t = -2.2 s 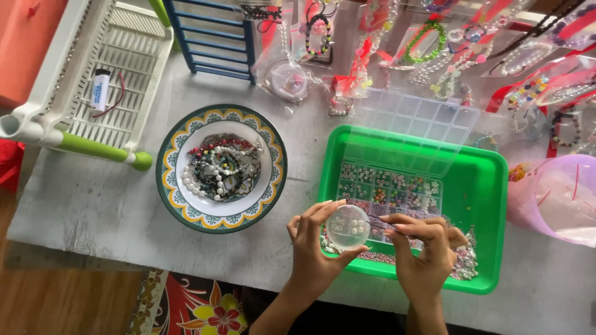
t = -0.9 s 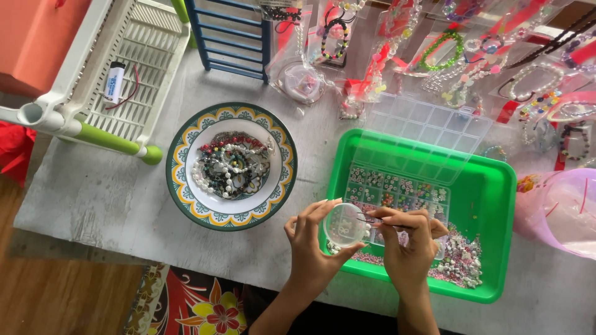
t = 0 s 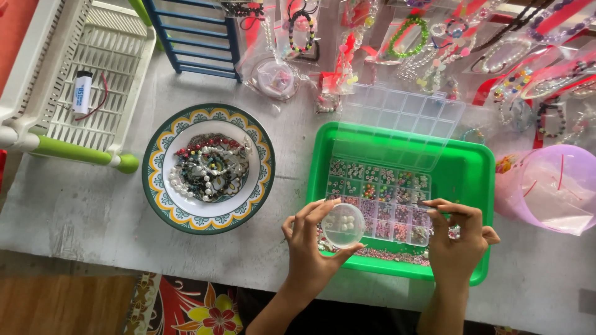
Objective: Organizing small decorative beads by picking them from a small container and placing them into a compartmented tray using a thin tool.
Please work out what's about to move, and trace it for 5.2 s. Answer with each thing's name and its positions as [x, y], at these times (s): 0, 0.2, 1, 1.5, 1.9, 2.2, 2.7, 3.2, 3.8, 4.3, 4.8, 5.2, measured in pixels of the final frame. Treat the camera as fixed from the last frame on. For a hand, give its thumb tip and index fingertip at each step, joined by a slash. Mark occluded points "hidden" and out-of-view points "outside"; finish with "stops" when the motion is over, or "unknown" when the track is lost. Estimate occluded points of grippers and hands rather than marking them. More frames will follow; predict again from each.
small round clear plastic container: [343, 225] [344, 227] [343, 228] [330, 225] [335, 225] [335, 225] [320, 221] [324, 221] [327, 223] [345, 239] [459, 242] [460, 238]
thin dark tweezers: [438, 209] [418, 221] [381, 232] [379, 216] [371, 228] [371, 230] [375, 222] [373, 222] [381, 220] [457, 256] [538, 321] [548, 310]
left hand: [363, 248]/[331, 207] [364, 249]/[334, 208] [364, 249]/[333, 210] [351, 245]/[318, 209] [356, 245]/[324, 209] [356, 245]/[325, 209] [340, 238]/[308, 206] [345, 239]/[312, 206] [347, 241]/[317, 208] [362, 259]/[343, 220] [447, 256]/[486, 238] [445, 254]/[487, 229]
right hand: [435, 207]/[442, 212] [416, 219]/[425, 226] [376, 230]/[376, 230] [376, 211]/[377, 215] [367, 226]/[369, 227] [369, 225]/[367, 228] [371, 216]/[370, 221] [363, 218]/[368, 220] [374, 212]/[372, 219] [450, 256]/[457, 255] [532, 315]/[536, 314] [539, 306]/[546, 304]

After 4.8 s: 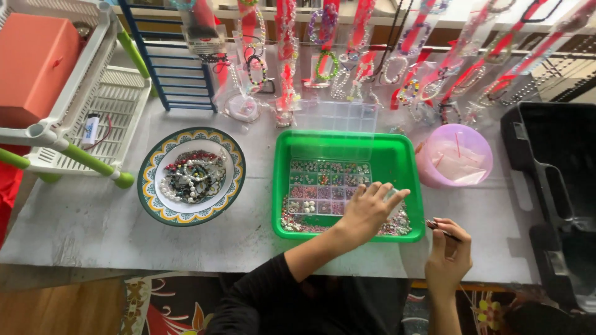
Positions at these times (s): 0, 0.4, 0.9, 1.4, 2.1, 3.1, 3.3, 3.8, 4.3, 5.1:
small round clear plastic container: [391, 201] [393, 199] [393, 208] [394, 206] [389, 206] [390, 197] [383, 188] [329, 184] [314, 188] [297, 148]
thin dark tweezers: [444, 233] [448, 222] [419, 209] [422, 216] [420, 202] [436, 215] [438, 216] [402, 201] [348, 195] [355, 155]
left hand: [388, 216]/[406, 191] [386, 215]/[408, 187] [388, 228]/[401, 199] [393, 224]/[401, 190] [396, 225]/[392, 193] [393, 218]/[390, 183] [387, 211]/[379, 173] [339, 205]/[317, 170] [327, 208]/[304, 179] [311, 163]/[287, 132]
right hand: [440, 230]/[443, 228] [442, 221]/[445, 217] [408, 205]/[408, 205] [414, 213]/[412, 210] [410, 198]/[407, 195] [434, 214]/[438, 214] [434, 214]/[436, 214] [398, 199]/[399, 200] [349, 195]/[352, 195] [345, 158]/[351, 157]

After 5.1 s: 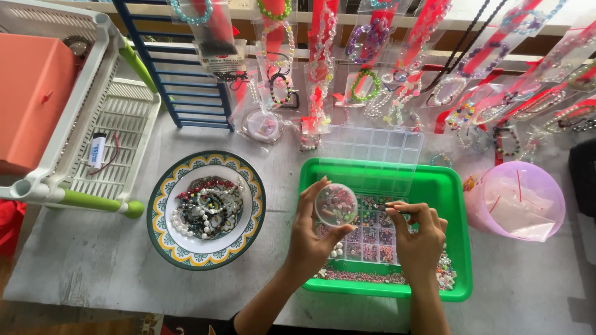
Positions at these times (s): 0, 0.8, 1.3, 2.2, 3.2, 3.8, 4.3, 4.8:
small round clear plastic container: [335, 205] [343, 196] [316, 186] [312, 190] [317, 195] [328, 202] [329, 205] [330, 207]
thin dark tweezers: [400, 209] [367, 194] [363, 191] [328, 190] [333, 189] [388, 209] [353, 209] [357, 207]
left hand: [352, 228]/[324, 182] [361, 219]/[336, 175] [334, 203]/[300, 170] [331, 210]/[304, 172] [334, 216]/[309, 175] [340, 227]/[323, 182] [340, 227]/[324, 183] [340, 230]/[327, 188]
right hand: [388, 211]/[396, 211] [363, 190]/[365, 191] [360, 187]/[362, 189] [327, 187]/[329, 188] [326, 188]/[330, 188] [384, 204]/[389, 209] [346, 208]/[354, 209] [357, 204]/[355, 205]

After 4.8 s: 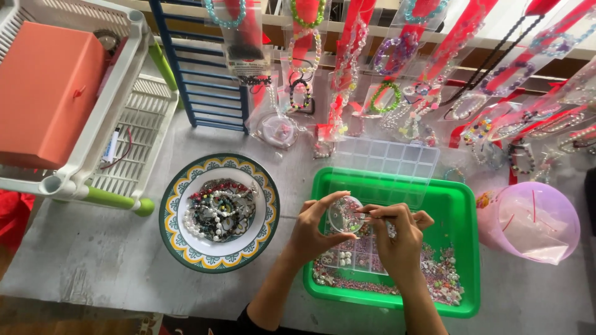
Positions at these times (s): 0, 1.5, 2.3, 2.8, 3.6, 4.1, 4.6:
small round clear plastic container: [346, 215] [345, 213] [347, 214] [345, 213] [338, 206] [334, 204] [320, 195]
thin dark tweezers: [374, 217] [366, 216] [415, 227] [365, 209] [361, 207] [355, 206] [363, 194]
left hand: [355, 238]/[344, 196] [354, 238]/[344, 196] [356, 239]/[344, 196] [355, 238]/[342, 194] [352, 226]/[334, 184] [351, 225]/[330, 184] [338, 214]/[308, 179]
right hand: [374, 214]/[373, 215] [362, 214]/[362, 214] [408, 227]/[412, 229] [361, 207]/[361, 210] [352, 203]/[357, 206] [343, 204]/[350, 205] [355, 192]/[360, 195]

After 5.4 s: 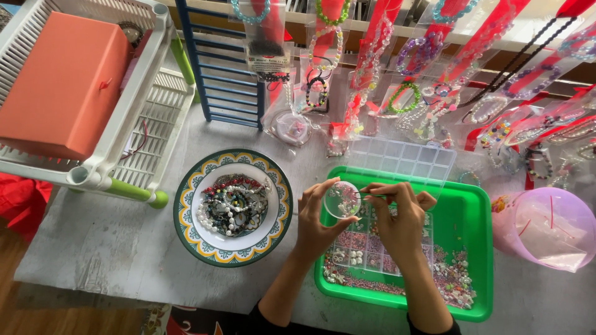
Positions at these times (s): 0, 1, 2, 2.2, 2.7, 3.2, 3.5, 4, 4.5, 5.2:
small round clear plastic container: [342, 200] [342, 201] [344, 201] [349, 204] [350, 207] [350, 206] [349, 206] [330, 194] [338, 199] [345, 203]
thin dark tweezers: [372, 195] [369, 201] [423, 216] [420, 215] [382, 216] [376, 215] [372, 213] [379, 201] [369, 205] [375, 209]
left hand: [358, 220]/[333, 181] [358, 221]/[334, 181] [358, 221]/[337, 184] [361, 225]/[342, 187] [363, 227]/[345, 189] [365, 227]/[345, 185] [364, 226]/[344, 184] [347, 209]/[317, 178] [355, 217]/[328, 181] [363, 222]/[339, 184]
right hand: [365, 192]/[373, 195] [362, 199]/[368, 202] [423, 209]/[424, 215] [417, 209]/[420, 216] [381, 213]/[380, 215] [365, 211]/[369, 214] [363, 211]/[368, 212] [366, 198]/[373, 202] [356, 206]/[362, 207] [364, 207]/[370, 208]

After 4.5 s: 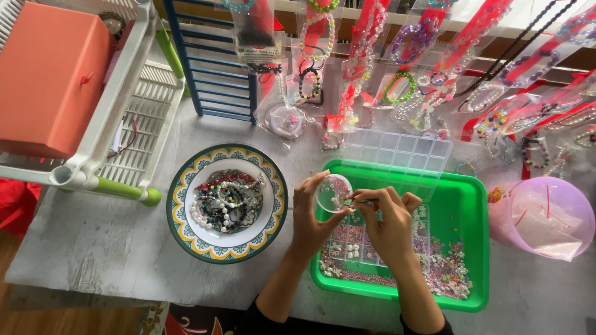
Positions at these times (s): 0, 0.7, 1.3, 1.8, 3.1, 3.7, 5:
small round clear plastic container: [333, 194] [341, 197] [352, 206] [356, 210] [346, 201] [351, 205] [355, 211]
thin dark tweezers: [364, 199] [371, 203] [411, 217] [383, 220] [437, 209] [417, 206] [377, 210]
left hand: [351, 211]/[323, 175] [359, 216]/[334, 178] [362, 230]/[349, 187] [365, 234]/[354, 191] [362, 223]/[341, 179] [364, 228]/[348, 183] [366, 232]/[356, 189]
right hand: [351, 200]/[357, 201] [360, 201]/[366, 202] [402, 216]/[408, 218] [376, 220]/[379, 220] [429, 199]/[437, 211] [403, 203]/[416, 206] [371, 206]/[374, 208]

